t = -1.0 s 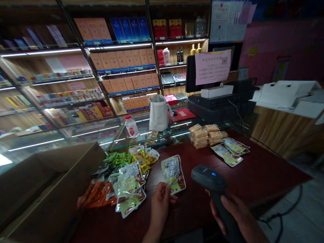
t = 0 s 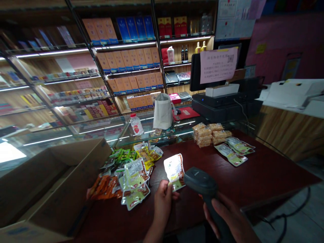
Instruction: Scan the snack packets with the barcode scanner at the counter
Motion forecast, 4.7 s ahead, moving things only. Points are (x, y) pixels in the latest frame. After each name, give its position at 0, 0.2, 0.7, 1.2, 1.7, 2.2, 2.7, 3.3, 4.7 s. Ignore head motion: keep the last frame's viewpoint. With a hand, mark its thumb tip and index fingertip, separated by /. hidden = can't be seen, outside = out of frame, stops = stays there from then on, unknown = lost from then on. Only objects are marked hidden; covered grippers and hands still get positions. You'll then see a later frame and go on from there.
black handheld barcode scanner: (205, 187) (207, 187) (209, 191) (209, 191) (221, 175) (258, 157) (271, 157) (268, 159) (201, 168)
light green snack pouch: (175, 171) (175, 171) (172, 173) (133, 170) (138, 164) stops
light green snack pouch: (231, 155) (231, 155) (231, 155) (231, 155) (231, 155) (231, 155) (228, 148) (201, 163) (176, 159)
left hand: (173, 182)/(172, 188) (173, 183)/(172, 188) (171, 185)/(169, 190) (129, 179)/(126, 181) (140, 172)/(131, 169) (208, 166)/(211, 167) (224, 152)/(223, 153) (194, 163)/(190, 165) (171, 167)/(170, 169)
right hand: (210, 198)/(205, 214) (212, 198)/(208, 214) (216, 204)/(207, 213) (219, 204)/(209, 215) (229, 184)/(219, 188) (262, 161)/(249, 164) (273, 161)/(260, 160) (273, 165)/(256, 164) (203, 176)/(201, 186)

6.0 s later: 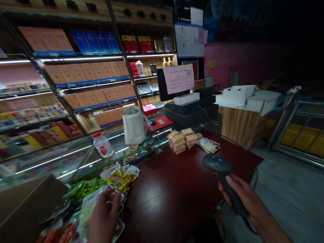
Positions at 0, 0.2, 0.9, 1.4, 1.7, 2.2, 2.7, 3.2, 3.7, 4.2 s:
black handheld barcode scanner: (221, 169) (239, 162) (262, 155) (251, 160) (231, 165) (187, 184) (174, 200) (174, 205) (177, 210) (189, 197)
light green snack pouch: (208, 145) (208, 145) (206, 143) (205, 152) (177, 178) (154, 200) (147, 199) (148, 198) (147, 199) (98, 198)
left hand: (121, 194)/(115, 194) (178, 175)/(177, 176) (210, 146)/(207, 150) (198, 156)/(198, 159) (170, 183)/(167, 186) (150, 207)/(148, 213) (144, 211)/(142, 217) (144, 211)/(143, 219) (145, 211)/(144, 217) (94, 207)/(90, 211)
right hand: (224, 176)/(218, 180) (241, 169)/(232, 171) (266, 161)/(257, 173) (256, 167)/(247, 177) (234, 172)/(227, 177) (190, 193)/(191, 203) (178, 211)/(179, 226) (178, 216)/(181, 232) (183, 222)/(183, 237) (195, 210)/(195, 226)

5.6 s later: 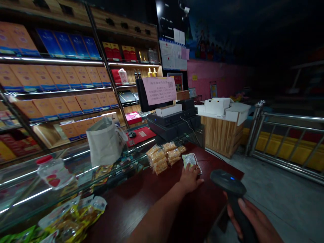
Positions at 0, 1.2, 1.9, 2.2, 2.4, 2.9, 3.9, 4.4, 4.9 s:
black handheld barcode scanner: hidden (170, 238) outside outside outside outside hidden hidden (156, 227)
light green snack pouch: (191, 163) outside outside outside outside outside stops
wrapped golden snack cake: (157, 156) (157, 156) (157, 156) (157, 156) (157, 156) (157, 156) (156, 158) (134, 185) outside
left hand: (204, 182)/(201, 171) outside outside outside outside outside (155, 166)/(150, 157) (136, 193)/(130, 187) outside

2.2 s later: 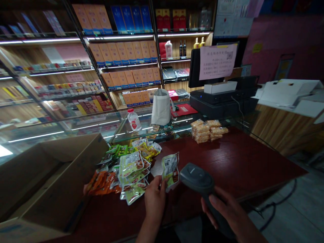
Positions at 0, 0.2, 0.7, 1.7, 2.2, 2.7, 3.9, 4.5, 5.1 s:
black handheld barcode scanner: (200, 182) (202, 181) (204, 179) hidden hidden (204, 163) (202, 178) (208, 173) (213, 171)
light green snack pouch: (170, 171) (162, 166) (125, 159) stops
wrapped golden snack cake: (202, 128) (202, 128) (202, 128) (200, 125) (184, 138) (165, 160) (170, 161) (167, 160) (159, 156)
left hand: (166, 179)/(166, 184) (157, 176)/(157, 178) (118, 163)/(113, 164) (197, 131)/(194, 123) (184, 143)/(179, 138) (163, 162)/(158, 160) (166, 164)/(162, 158) (165, 163)/(162, 161) (161, 163)/(157, 161)

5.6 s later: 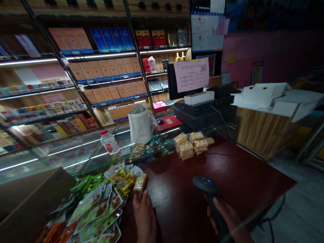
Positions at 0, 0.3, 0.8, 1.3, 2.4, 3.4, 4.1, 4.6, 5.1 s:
black handheld barcode scanner: (208, 189) (208, 188) (207, 185) (208, 188) (177, 234) (189, 226) (214, 182) (210, 178) (211, 181)
wrapped golden snack cake: (181, 138) (181, 138) (180, 138) (155, 182) (143, 210) (138, 205) (134, 203) stops
wrapped golden snack cake: hidden hidden hidden (182, 145) (182, 145) (182, 145) (182, 145) (181, 143) (163, 184)
left hand: (146, 193)/(141, 191) (156, 186)/(154, 183) (180, 141)/(176, 137) (157, 187)/(149, 183) (137, 219)/(137, 210) (133, 218)/(126, 214) (173, 173)/(170, 165) (182, 153)/(179, 147) (159, 193)/(153, 183)
right hand: (214, 198)/(207, 206) (214, 195)/(208, 207) (213, 192)/(205, 200) (213, 196)/(205, 200) outside outside (218, 189)/(209, 190) (218, 186)/(208, 190) (217, 189)/(207, 192)

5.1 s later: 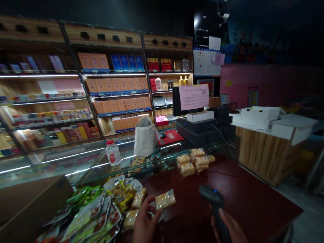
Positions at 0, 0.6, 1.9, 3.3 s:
black handheld barcode scanner: (214, 199) (193, 236) outside outside
wrapped golden snack cake: (165, 199) (140, 234) (142, 238) (137, 213)
left hand: (160, 209)/(154, 198) outside/(129, 235) outside/(131, 239) (135, 222)/(131, 212)
right hand: (220, 208)/(210, 212) outside outside outside

